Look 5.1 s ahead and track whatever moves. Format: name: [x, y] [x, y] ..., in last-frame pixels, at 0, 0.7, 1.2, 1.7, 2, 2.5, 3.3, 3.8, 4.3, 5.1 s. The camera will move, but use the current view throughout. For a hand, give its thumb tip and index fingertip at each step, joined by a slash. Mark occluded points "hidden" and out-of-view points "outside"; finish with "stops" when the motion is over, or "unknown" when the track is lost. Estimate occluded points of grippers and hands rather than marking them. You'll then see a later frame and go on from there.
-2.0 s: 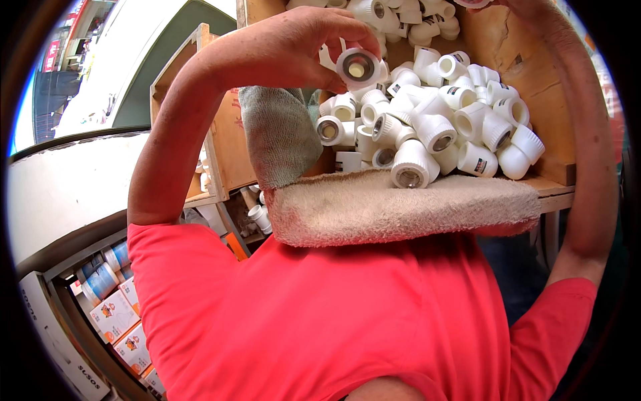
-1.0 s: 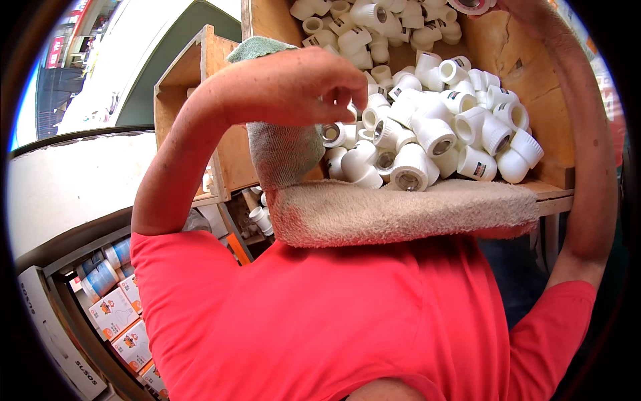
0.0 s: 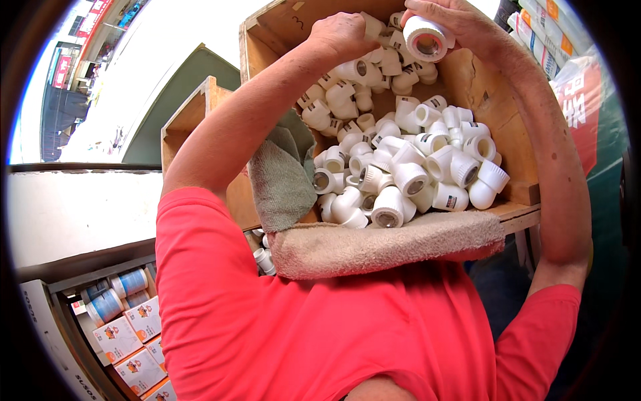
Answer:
white pipe fitting with metal insert: [427, 40] [427, 38] [435, 46] [436, 47] [437, 47] [439, 49] hidden hidden [428, 47] hidden
white elbow pipe fitting: hidden [385, 58] [358, 134] [324, 207] stops
white elbow pipe fitting: hidden hidden hidden hidden hidden hidden hidden [327, 122] [374, 125] [372, 112]
left hand: [379, 47]/[354, 32] [366, 53]/[375, 39] [343, 132]/[364, 102] [321, 202]/[328, 178] [326, 205]/[329, 186] [325, 183]/[329, 173] [319, 112]/[321, 97] [326, 118]/[321, 99] [354, 115]/[364, 102] [356, 107]/[364, 96]

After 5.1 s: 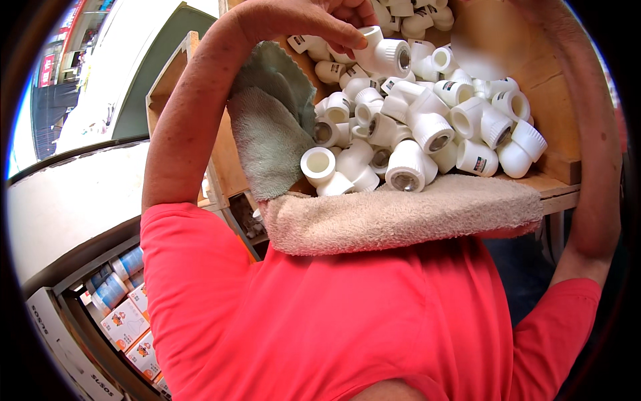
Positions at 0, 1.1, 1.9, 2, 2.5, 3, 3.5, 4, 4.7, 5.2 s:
white elbow pipe fitting: [383, 53] [457, 163] [449, 162] stops
white elbow pipe fitting: [355, 6] [355, 6] [366, 13] [368, 9] [368, 25] [348, 99] [359, 118] stops
white elbow pipe fitting: hidden hidden hidden hidden hidden hidden hidden hidden [346, 52] [397, 34]
left hand: [363, 45]/[372, 36] [440, 167]/[436, 134] [361, 17]/outside [355, 14]/outside [356, 43]/[374, 11] [337, 117]/[339, 81] [339, 98]/[344, 71] [324, 17]/[319, 9] [349, 39]/[335, 26] [382, 10]/[382, 10]

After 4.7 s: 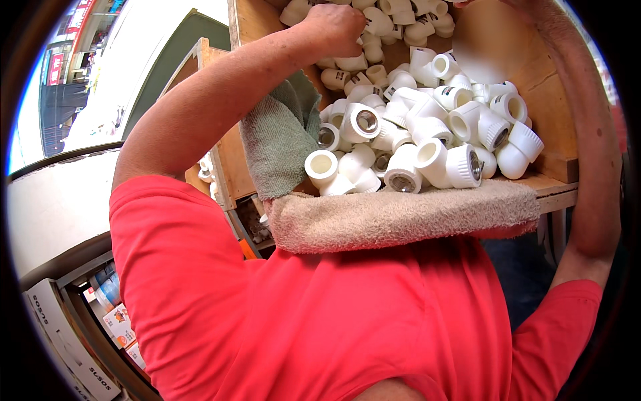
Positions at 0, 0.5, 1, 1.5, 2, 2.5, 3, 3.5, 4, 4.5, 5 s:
white pipe fitting with metal insert: hidden outside [446, 1] [446, 5] outside outside outside outside outside outside outside
white elbow pipe fitting: [351, 60] [398, 42] [409, 44] [415, 42] outside [183, 88] hidden hidden hidden hidden hidden
left hand: [354, 47]/[340, 35] [382, 19]/[384, 18] [386, 14]/[398, 21] [394, 13]/[402, 21] outside [167, 92]/[173, 87] [198, 112]/[202, 113] [259, 19]/[260, 14] [337, 87]/[333, 77] [333, 90]/[335, 80] [326, 86]/[331, 75]

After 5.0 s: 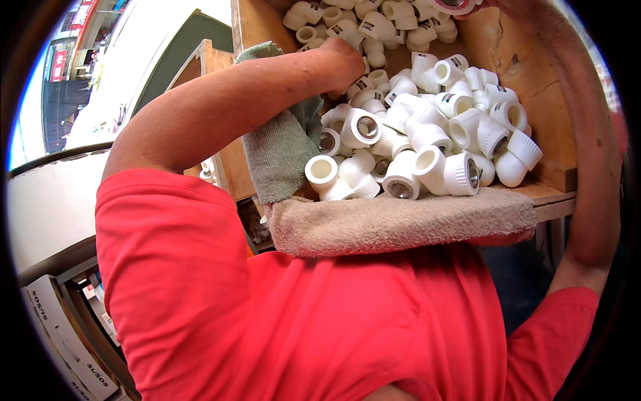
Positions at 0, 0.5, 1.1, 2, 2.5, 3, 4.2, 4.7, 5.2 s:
white pipe fitting with metal insert: [455, 5] outside outside [450, 5] outside outside outside [467, 4] [449, 0]
white elbow pipe fitting: hidden [362, 50] [408, 14] [420, 35] [239, 96] [192, 126] hidden hidden hidden
white elbow pipe fitting: hidden hidden hidden hidden hidden hidden hidden [356, 73] [399, 52]
left hand: [328, 90]/[333, 79] [353, 47]/[339, 51] outside/[408, 25] [404, 5]/[439, 48] outside [189, 125]/[196, 132] [348, 73]/[361, 67] [344, 67]/[354, 65] [357, 56]/[358, 45]

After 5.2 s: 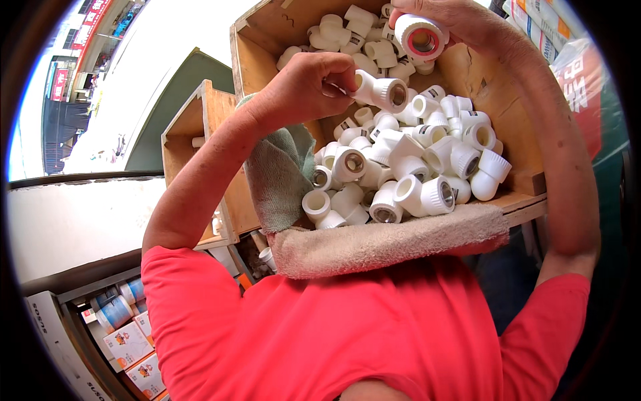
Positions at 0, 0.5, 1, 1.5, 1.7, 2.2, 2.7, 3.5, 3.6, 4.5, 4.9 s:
white pipe fitting with metal insert: [421, 37] [424, 54] [426, 58] [427, 67] [426, 71] [427, 66] [432, 42] [434, 47] stops
white elbow pipe fitting: [380, 91] [391, 94] [394, 95] [397, 101] [395, 105] [394, 102] [330, 110] [326, 129] stops
left hand: [343, 98]/[343, 88] [359, 108]/[351, 92] [362, 109]/[355, 93] [368, 111]/[364, 96] [370, 113]/[369, 100] [367, 109]/[369, 94] [316, 110]/[318, 100] [322, 121]/[315, 123] [325, 118]/[321, 119] [341, 131]/[345, 126] [340, 126]/[339, 117]
right hand: [391, 2]/[391, 25] [390, 20]/[395, 46] [393, 27]/[400, 51] [389, 35]/[408, 66] [388, 40]/[407, 70] [392, 33]/[406, 61] [397, 10]/[399, 35] [395, 8]/[397, 33] stops

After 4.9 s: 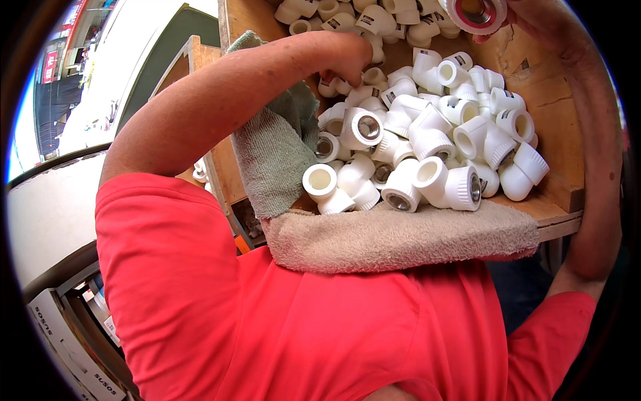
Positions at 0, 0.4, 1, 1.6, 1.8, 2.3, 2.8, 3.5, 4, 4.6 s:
white pipe fitting with metal insert: [475, 12] [474, 13] [468, 12] [457, 3] [457, 0] [470, 4] [475, 8] [463, 1] [462, 0] outside
white elbow pipe fitting: [344, 85] [349, 78] [370, 60] [430, 40] [423, 37] [350, 57] [352, 74] [353, 67] [353, 67] hidden
white elbow pipe fitting: hidden hidden hidden hidden hidden hidden hidden [377, 20] [381, 22] [395, 17]
left hand: [347, 84]/[346, 74] [343, 78]/[345, 69] [345, 56]/[347, 47] [383, 44]/[380, 30] [379, 41]/[379, 27] [339, 55]/[344, 46] [343, 74]/[342, 67] [376, 23]/[354, 16] [382, 34]/[357, 23] [383, 21]/[376, 37]

